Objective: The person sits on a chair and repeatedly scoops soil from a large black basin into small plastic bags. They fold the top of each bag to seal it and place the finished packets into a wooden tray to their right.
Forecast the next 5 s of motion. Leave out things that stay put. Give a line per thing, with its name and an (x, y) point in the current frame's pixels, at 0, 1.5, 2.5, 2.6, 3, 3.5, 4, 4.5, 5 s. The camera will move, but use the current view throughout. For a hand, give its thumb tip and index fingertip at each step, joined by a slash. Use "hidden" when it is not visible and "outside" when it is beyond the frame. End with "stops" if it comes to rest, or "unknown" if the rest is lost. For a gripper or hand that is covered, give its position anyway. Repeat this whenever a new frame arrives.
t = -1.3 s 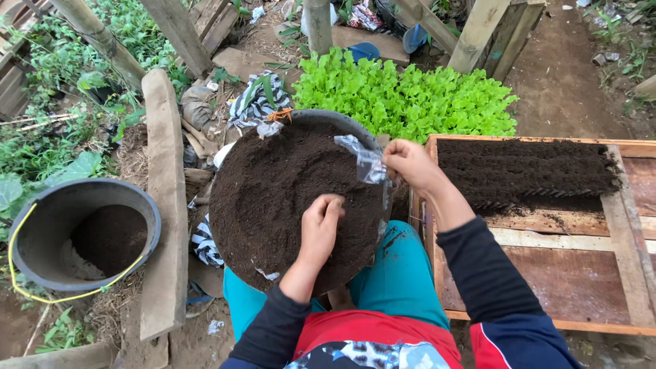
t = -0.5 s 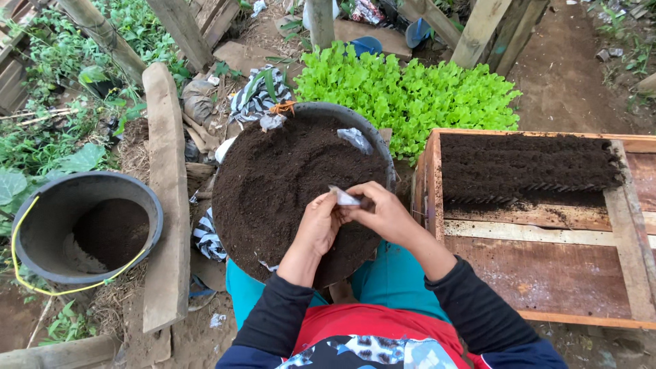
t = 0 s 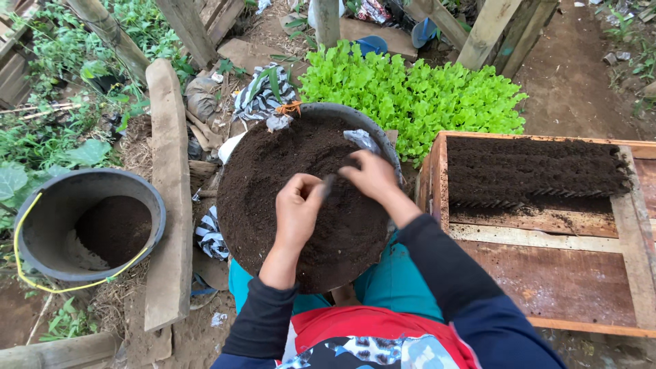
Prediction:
small clear plastic bag: (327, 187) (345, 199) (327, 193) (332, 193) (338, 194) (324, 198) (329, 202) (335, 194) (479, 176)
left hand: (322, 188)/(323, 180) (336, 201)/(352, 186) (332, 189)/(339, 185) (336, 190)/(343, 187) (340, 193)/(349, 192) (307, 170)/(320, 188) (299, 178)/(326, 188) (303, 168)/(323, 176) (338, 174)/(344, 180)
right hand: (342, 170)/(350, 157) (358, 211)/(352, 211) (346, 166)/(352, 150) (345, 162)/(351, 146) (352, 216)/(349, 206) (351, 190)/(358, 173) (343, 159)/(349, 147) (342, 170)/(353, 157) (478, 180)/(489, 168)

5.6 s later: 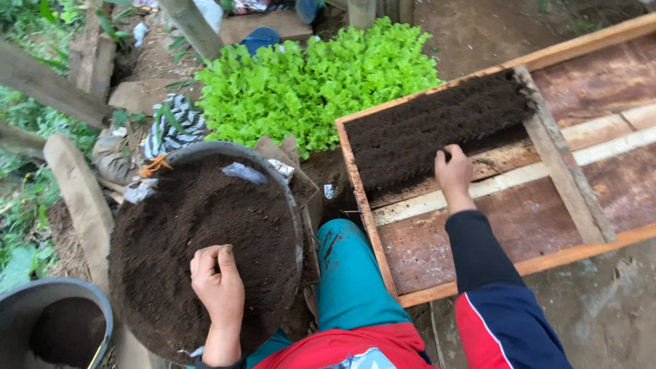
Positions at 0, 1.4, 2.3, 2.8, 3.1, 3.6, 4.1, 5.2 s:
small clear plastic bag: hidden (247, 228) (234, 252) (173, 258) (190, 262) (221, 250) (230, 245) (221, 253)
left hand: (224, 248)/(229, 254) (246, 247)/(240, 230) (235, 258)/(221, 238) (165, 263)/(159, 260) (169, 263)/(178, 250) (225, 258)/(236, 245) (233, 246)/(238, 238) (184, 242)/(210, 240)
right hand: (441, 151)/(444, 149) (261, 219)/(256, 219) (246, 248)/(236, 248) (236, 260)/(218, 240) (226, 253)/(223, 238) (203, 211)/(206, 194) (254, 256)/(242, 252) (197, 214)/(202, 196)

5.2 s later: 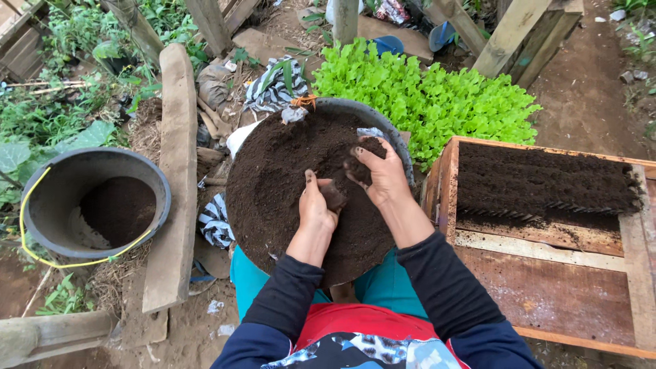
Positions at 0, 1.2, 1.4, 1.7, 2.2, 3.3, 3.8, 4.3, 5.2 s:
small clear plastic bag: (333, 196) (331, 196) (340, 196) (341, 194) (491, 170) hidden hidden hidden hidden
small clear plastic bag: hidden hidden hidden hidden hidden hidden (393, 153) (376, 205) (359, 214)
left hand: (310, 171)/(331, 180) (316, 164)/(324, 179) (310, 168)/(334, 183) (311, 169)/(338, 174) (354, 177)/(356, 178) (361, 193)/(364, 196) (343, 203)/(349, 208) (375, 216)/(373, 215) (349, 206)/(355, 217)
right hand: (354, 151)/(362, 139) (348, 188)/(350, 169) (354, 152)/(361, 141) (348, 175)/(359, 161) (497, 178)/(508, 167) (472, 165)/(472, 161) (396, 148)/(396, 146) (397, 199)/(392, 203) (354, 233)/(366, 202)

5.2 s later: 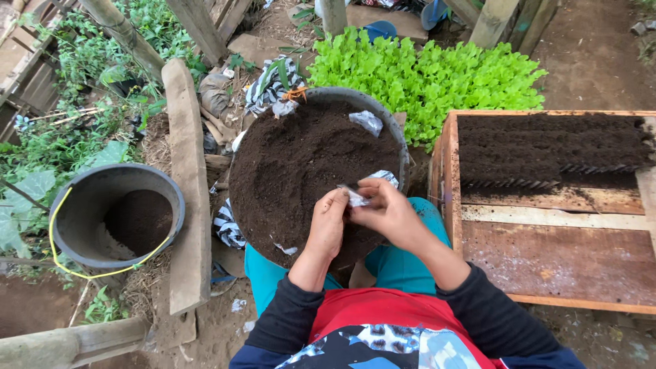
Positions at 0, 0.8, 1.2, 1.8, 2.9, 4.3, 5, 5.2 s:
small clear plastic bag: (355, 197) (321, 178) (332, 177) (345, 177) (338, 178) (574, 177) (568, 169) hidden
left hand: (345, 190)/(352, 200) (308, 167)/(319, 160) (333, 170)/(338, 161) (348, 185)/(360, 177) (311, 154)/(333, 164) (353, 165)/(363, 176) (368, 169)/(375, 177) (366, 171)/(373, 182)
right hand: (352, 215)/(361, 184) (332, 185)/(329, 181) (348, 129)/(349, 121) (359, 160)/(354, 147) (351, 175)/(349, 162) (572, 176)/(586, 173) (562, 171)/(570, 161) (504, 149)/(501, 142)

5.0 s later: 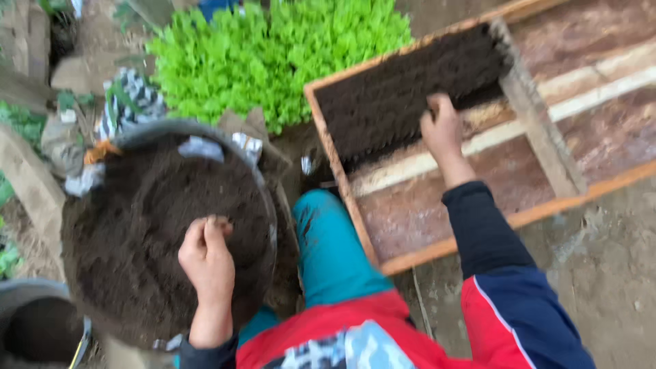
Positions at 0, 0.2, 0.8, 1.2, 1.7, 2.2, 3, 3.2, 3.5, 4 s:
small clear plastic bag: hidden hidden hidden hidden (224, 228) (210, 245) (182, 245) (169, 246) (186, 239) (203, 223)
left hand: (210, 219)/(224, 222) (203, 228)/(219, 234) (174, 280)/(191, 282) (168, 243)/(190, 248) (224, 236)/(226, 232) (217, 240)/(223, 250) (162, 245)/(161, 233) (145, 244)/(153, 232) (170, 236)/(161, 217) (206, 224)/(214, 215)
right hand: (427, 113)/(430, 100) (358, 119)/(353, 114) (192, 158)/(198, 133) (202, 135)/(208, 140) (228, 212)/(230, 220) (222, 248)/(215, 246) (191, 207)/(201, 179) (205, 222)/(198, 215) (184, 186)/(193, 169) (180, 186)/(175, 168)

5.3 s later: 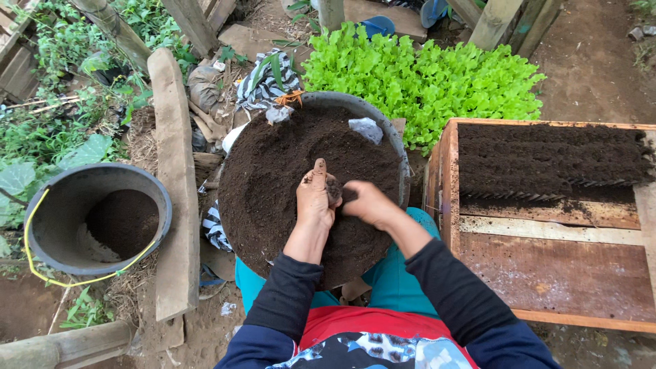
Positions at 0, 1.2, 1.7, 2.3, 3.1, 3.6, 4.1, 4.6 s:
small clear plastic bag: (333, 190) (466, 163) (579, 193) hidden hidden hidden hidden hidden
small clear plastic bag: hidden (338, 169) (339, 172) (339, 172) (355, 170) (344, 191) (353, 205) (330, 198)
left hand: (322, 160)/(330, 177) (351, 168)/(351, 173) (343, 182)/(346, 192) (326, 184)/(337, 190) (305, 186)/(318, 189) (348, 194)/(350, 198) (353, 203)/(349, 182) (315, 185)/(314, 173)
right hand: (344, 210)/(336, 194) (465, 169)/(475, 154) (576, 189)/(585, 189) (533, 145)/(535, 139) (360, 173)/(358, 169) (367, 186)/(368, 175) (366, 201)/(361, 197) (337, 216)/(333, 194)

